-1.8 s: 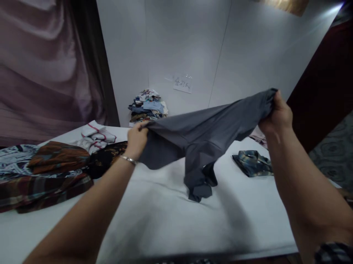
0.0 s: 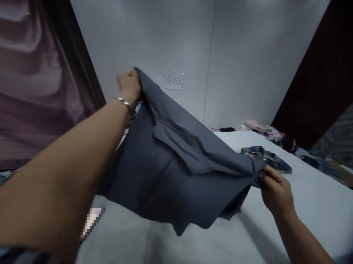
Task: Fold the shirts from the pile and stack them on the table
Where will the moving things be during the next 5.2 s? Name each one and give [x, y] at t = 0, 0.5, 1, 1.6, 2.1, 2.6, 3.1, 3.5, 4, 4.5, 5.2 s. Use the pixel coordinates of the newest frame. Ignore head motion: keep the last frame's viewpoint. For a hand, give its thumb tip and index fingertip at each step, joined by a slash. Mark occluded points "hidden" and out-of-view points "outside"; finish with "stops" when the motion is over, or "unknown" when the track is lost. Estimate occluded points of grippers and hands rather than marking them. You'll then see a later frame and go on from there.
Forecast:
gray long-sleeved shirt: [176, 169] [190, 184] [191, 182] [190, 178] [185, 195] [183, 196] [186, 183] [180, 177] [182, 179] [182, 183] [186, 187]
left hand: [123, 59]/[134, 72] [176, 169]/[174, 165] [151, 177]/[151, 177] [168, 220]/[172, 217] [136, 251]/[148, 231] [149, 253]/[157, 247] [141, 218]/[146, 212] [142, 197]/[139, 194] [137, 192]/[136, 187] [149, 226]/[149, 231] [147, 212]/[148, 212]
right hand: [258, 175]/[256, 168] [239, 174]/[236, 170] [235, 156]/[234, 158] [245, 195]/[241, 180] [258, 221]/[258, 199] [302, 216]/[292, 197] unknown

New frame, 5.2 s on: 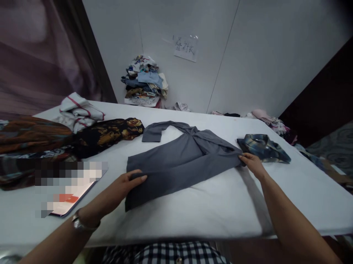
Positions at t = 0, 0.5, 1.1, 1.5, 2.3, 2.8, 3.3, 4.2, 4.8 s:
gray long-sleeved shirt: [185, 161] [179, 166] [184, 158] [182, 156] [186, 165] [181, 166] [179, 164] [176, 168] [173, 168]
left hand: [146, 177]/[147, 177] [146, 191]/[148, 185] [158, 170]/[158, 163] [204, 156]/[211, 164] [185, 166]/[184, 152] [165, 167]/[167, 159] [154, 181]/[156, 172] [151, 137]/[151, 138] [177, 90]/[177, 95]
right hand: [238, 157]/[238, 158] [241, 161]/[238, 161] [238, 148]/[237, 150] [226, 144]/[231, 152] [213, 141]/[214, 138] [216, 148]/[211, 144] [235, 160]/[228, 156] [203, 134]/[200, 134] [179, 104]/[178, 102]

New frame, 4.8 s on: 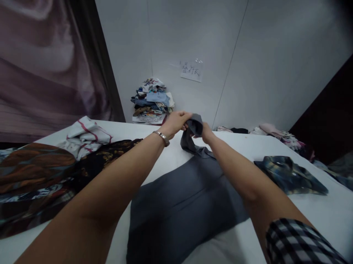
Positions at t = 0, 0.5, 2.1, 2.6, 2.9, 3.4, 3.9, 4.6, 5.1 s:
gray long-sleeved shirt: [188, 205] [193, 206] [192, 212] [188, 211] [191, 212] [198, 208] [205, 209] [195, 204] [194, 210]
left hand: [191, 114]/[191, 119] [158, 186]/[157, 185] [149, 201]/[155, 189] unknown
right hand: [191, 126]/[189, 123] [234, 99]/[227, 100] [226, 162]/[220, 158] [233, 164]/[229, 164] [234, 160]/[231, 160] [217, 183]/[212, 181] [201, 204]/[194, 193] [169, 208]/[165, 193] [202, 198]/[195, 187]

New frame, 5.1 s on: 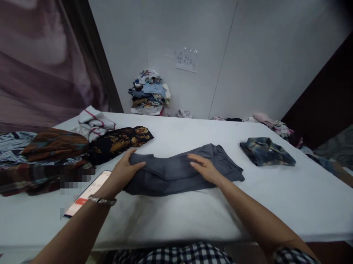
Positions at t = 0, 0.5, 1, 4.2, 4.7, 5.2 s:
gray long-sleeved shirt: [185, 172] [209, 168] [198, 173] [262, 158] stops
brown shirt with circle and blue diamond pattern: [55, 145] [55, 145] [55, 145] [55, 145] [55, 148] [85, 132]
left hand: [148, 161]/[139, 149] [173, 164]/[164, 163] [158, 170]/[154, 163] [191, 188]/[193, 183] [74, 157]/[67, 148] [128, 120]/[135, 117]
right hand: [191, 163]/[186, 158] [215, 169]/[209, 165] [177, 193]/[174, 177] unknown

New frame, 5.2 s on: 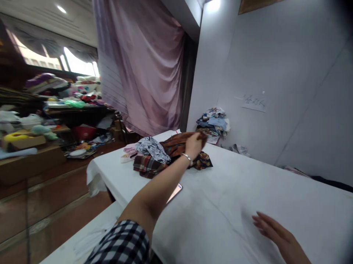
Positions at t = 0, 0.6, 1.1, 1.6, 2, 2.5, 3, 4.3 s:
brown shirt with circle and blue diamond pattern: [181, 145] [267, 222] [281, 235] [304, 239] [305, 175] [269, 180] [276, 216] [296, 224]
left hand: [211, 146]/[216, 145] [225, 197]/[220, 182] [230, 191]/[228, 193] [257, 207]/[255, 195] [255, 214]/[243, 193] [198, 123]/[210, 116] [272, 153]/[270, 142] [230, 188]/[227, 187]
right hand: [264, 217]/[260, 202] [304, 235]/[301, 231] [351, 263]/outside [291, 210]/[280, 206] [350, 118]/[321, 121] outside outside outside

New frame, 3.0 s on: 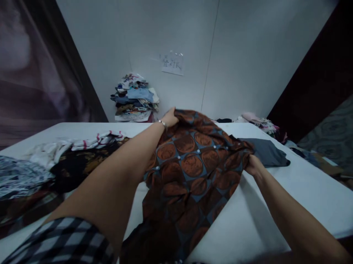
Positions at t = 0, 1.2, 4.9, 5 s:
brown shirt with circle and blue diamond pattern: [190, 170] [189, 177] [180, 176] [181, 177]
left hand: [182, 118]/[180, 107] [144, 175]/[144, 174] unknown
right hand: [241, 149]/[241, 152] [207, 225]/[199, 227] [253, 178]/[252, 179] [248, 176]/[248, 176]

